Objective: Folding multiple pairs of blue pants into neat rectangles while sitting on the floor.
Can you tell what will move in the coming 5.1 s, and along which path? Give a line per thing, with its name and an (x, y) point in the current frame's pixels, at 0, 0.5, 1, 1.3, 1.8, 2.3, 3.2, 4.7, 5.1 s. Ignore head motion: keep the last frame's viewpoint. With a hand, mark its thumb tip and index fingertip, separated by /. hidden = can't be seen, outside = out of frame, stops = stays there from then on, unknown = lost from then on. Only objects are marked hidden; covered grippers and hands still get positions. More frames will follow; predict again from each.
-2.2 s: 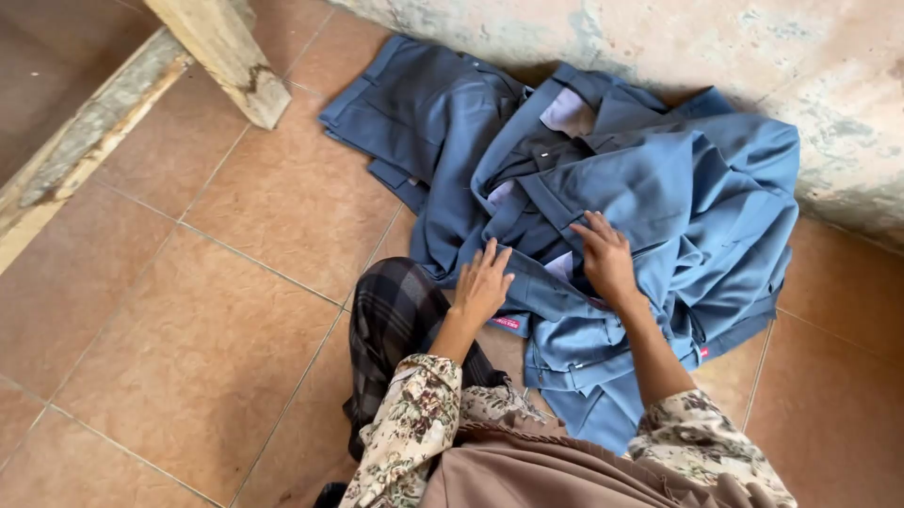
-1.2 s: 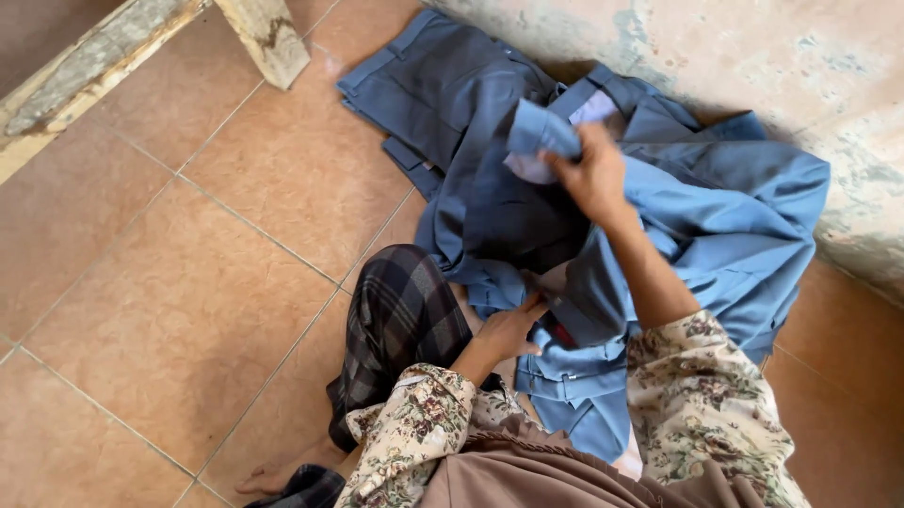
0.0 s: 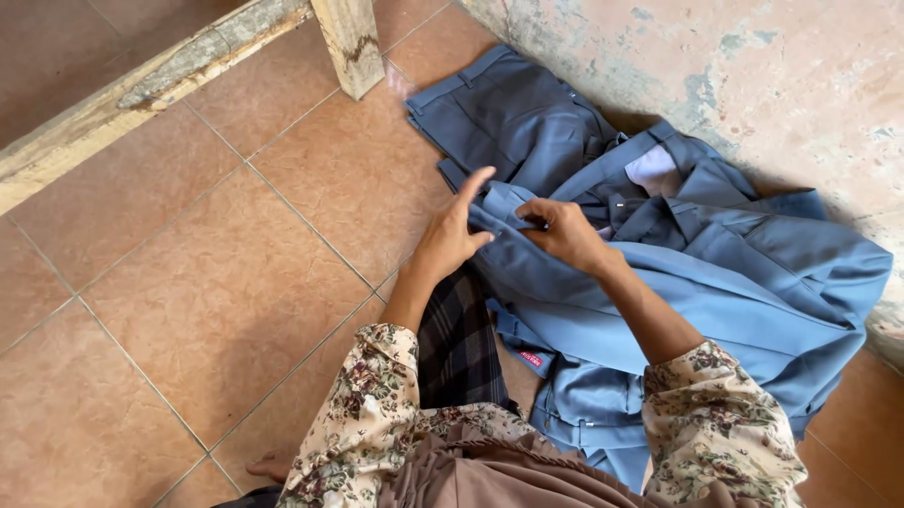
blue pants: (664, 296) (652, 305) (642, 289) (628, 284) (544, 224) (321, 198) (192, 373) (203, 372) (209, 360)
left hand: (489, 238)/(489, 166) (482, 233)/(479, 213) (419, 208)/(415, 187) (386, 219)/(381, 195) (340, 218)/(338, 183) (75, 319)/(79, 298) (188, 393)/(234, 419) outside (261, 401)/(243, 382)
right hand: (522, 235)/(514, 215) (592, 252)/(588, 238) (586, 307)/(582, 300) (597, 288)/(592, 279) (580, 189)/(573, 183) (371, 183)/(368, 188) (226, 403)/(234, 405) (387, 277)/(369, 275) (376, 277)/(389, 253)

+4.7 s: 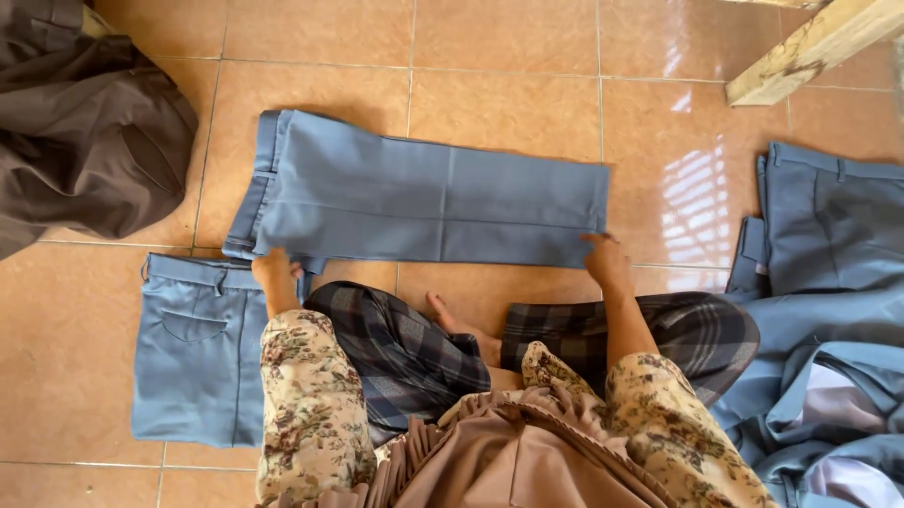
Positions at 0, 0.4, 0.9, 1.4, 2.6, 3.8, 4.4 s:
blue pants: (424, 200) (429, 195) (428, 206) (458, 223) (427, 254) (457, 276) (457, 252)
left hand: (282, 248)/(263, 253) (436, 256)/(437, 231) (437, 269)/(444, 251) (509, 292)/(519, 271) (451, 305)/(437, 277) (544, 333)/(535, 322) (398, 265)/(398, 263)
right hand: (598, 257)/(584, 241) (584, 247)/(611, 237) (584, 245)/(604, 234) (699, 244)/(708, 215) (591, 298)/(605, 294) (452, 278)/(454, 267) (487, 322)/(492, 297)

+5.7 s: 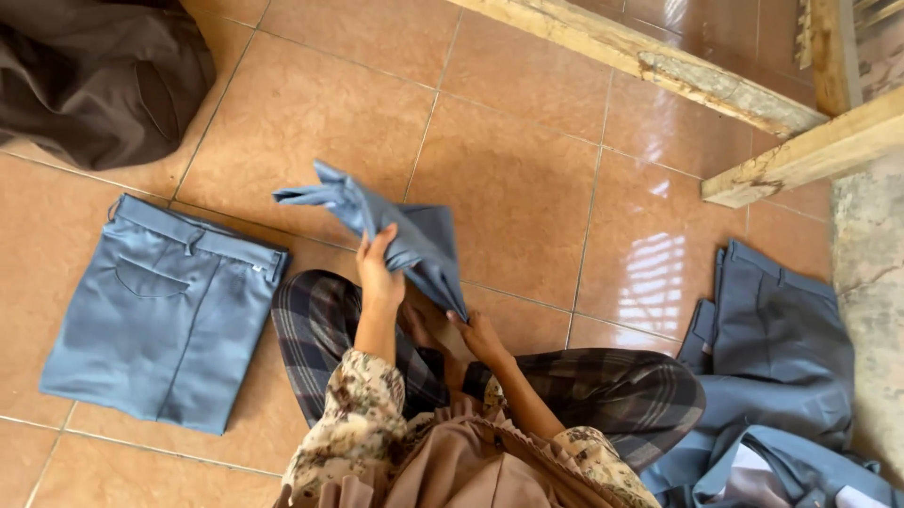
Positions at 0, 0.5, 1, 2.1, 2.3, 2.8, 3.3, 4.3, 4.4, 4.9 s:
blue pants: (395, 237) (475, 233) (480, 239) (281, 223) (55, 275) (152, 332) (126, 348) (181, 320) stops
left hand: (394, 228)/(381, 219) (494, 293)/(486, 325) (486, 302)/(470, 307) (197, 310)/(192, 289) (31, 414)/outside (175, 436)/(151, 428) (151, 452)/(94, 464) (351, 223)/(313, 204) (375, 219)/(341, 199) (520, 228)/(498, 201)
right hand: (446, 313)/(453, 315) (500, 296)/(496, 301) (511, 280)/(520, 290) (404, 145)/(398, 125) (231, 170)/(247, 141) (263, 287)/(279, 251) (245, 293)/(256, 227) (393, 234)/(400, 198) (420, 232)/(429, 198) (543, 247)/(567, 223)

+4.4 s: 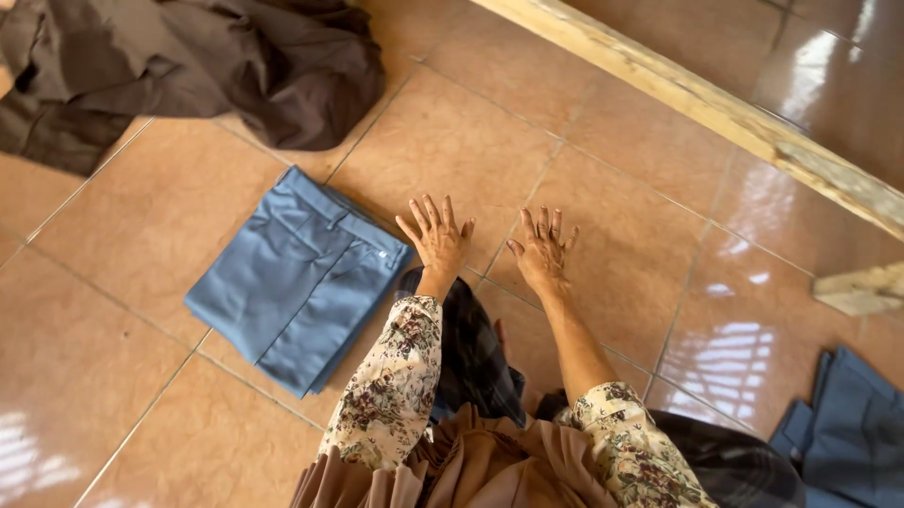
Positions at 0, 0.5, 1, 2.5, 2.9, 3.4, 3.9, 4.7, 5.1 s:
left hand: (472, 220)/(445, 197) (611, 256)/(593, 226) (804, 453)/(826, 413) outside outside outside outside (837, 341)/(874, 349) (693, 262)/(714, 267)
right hand: (510, 241)/(525, 210) (632, 280)/(662, 261) (819, 475)/(877, 491) outside outside outside outside outside (842, 492)/(842, 482)

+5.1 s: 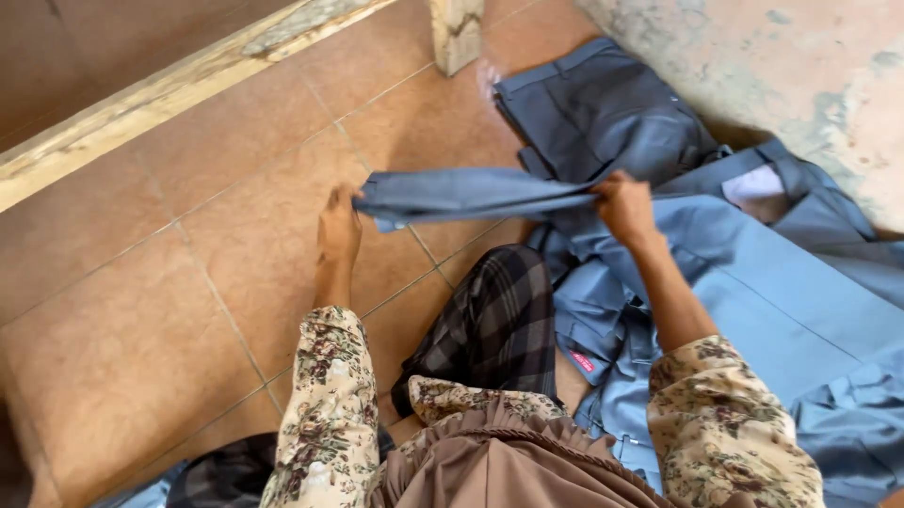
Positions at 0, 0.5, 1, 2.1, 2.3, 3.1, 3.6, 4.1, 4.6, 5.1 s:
blue pants: (621, 226) (479, 211) (302, 296) (239, 296) (231, 281) (274, 324) (272, 325) (277, 319) (296, 311) (334, 304)
left hand: (351, 205)/(360, 193) (152, 274)/(158, 260) (267, 377)/(255, 370) (51, 365)/(86, 360) (6, 406)/(32, 405) (292, 363)/(292, 359) (306, 369)/(312, 373) (308, 365)/(316, 370) (345, 347)/(320, 333) (467, 289)/(458, 274)
right hand: (599, 199)/(592, 194) (430, 184)/(415, 179) (312, 335)/(314, 335) (398, 217)/(397, 208) (392, 229)/(388, 225) (422, 271)/(428, 253) (415, 269)/(419, 249) (416, 267)/(427, 247) (414, 240)/(437, 226) (447, 191)/(462, 176)

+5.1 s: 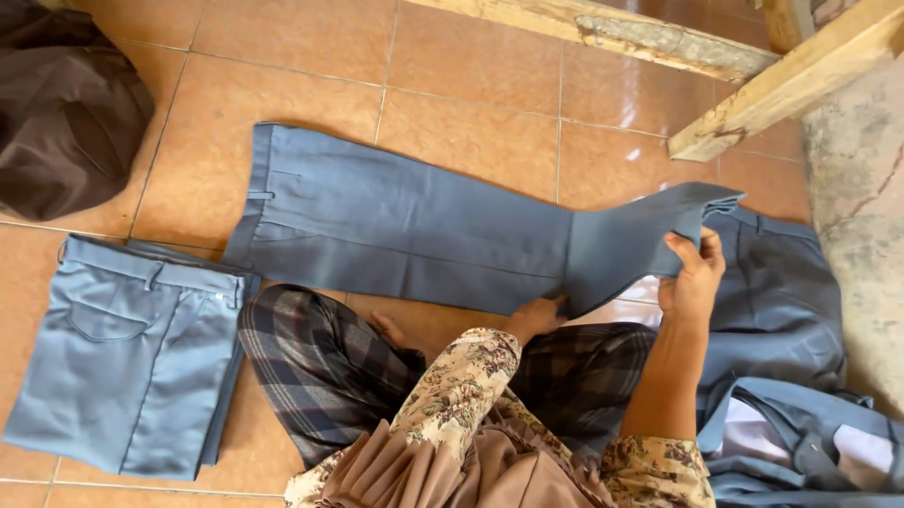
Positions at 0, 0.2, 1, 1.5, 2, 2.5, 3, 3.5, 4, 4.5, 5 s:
blue pants: (466, 240) (433, 232) (429, 235) (450, 233) (474, 239) (463, 233) (470, 229) (386, 215) (476, 203) (477, 195) (491, 200)
left hand: (564, 313)/(563, 295) (528, 267)/(529, 271) (428, 282)/(430, 260) (469, 299)/(464, 268) (434, 244)/(440, 236) (397, 262)/(386, 261) (415, 254)/(396, 252) (382, 186)/(356, 179) (485, 253)/(484, 264) (399, 229)/(390, 223) (400, 242)/(401, 237)
right hand: (665, 233)/(689, 232) (570, 230)/(586, 220) (568, 293)/(578, 291) (603, 247)/(606, 235) (492, 213)/(500, 200) (489, 286)/(500, 261) (477, 310)/(493, 257) (455, 278)/(455, 283) (499, 274)/(514, 272) (507, 283)/(517, 278) (541, 280)/(545, 281)

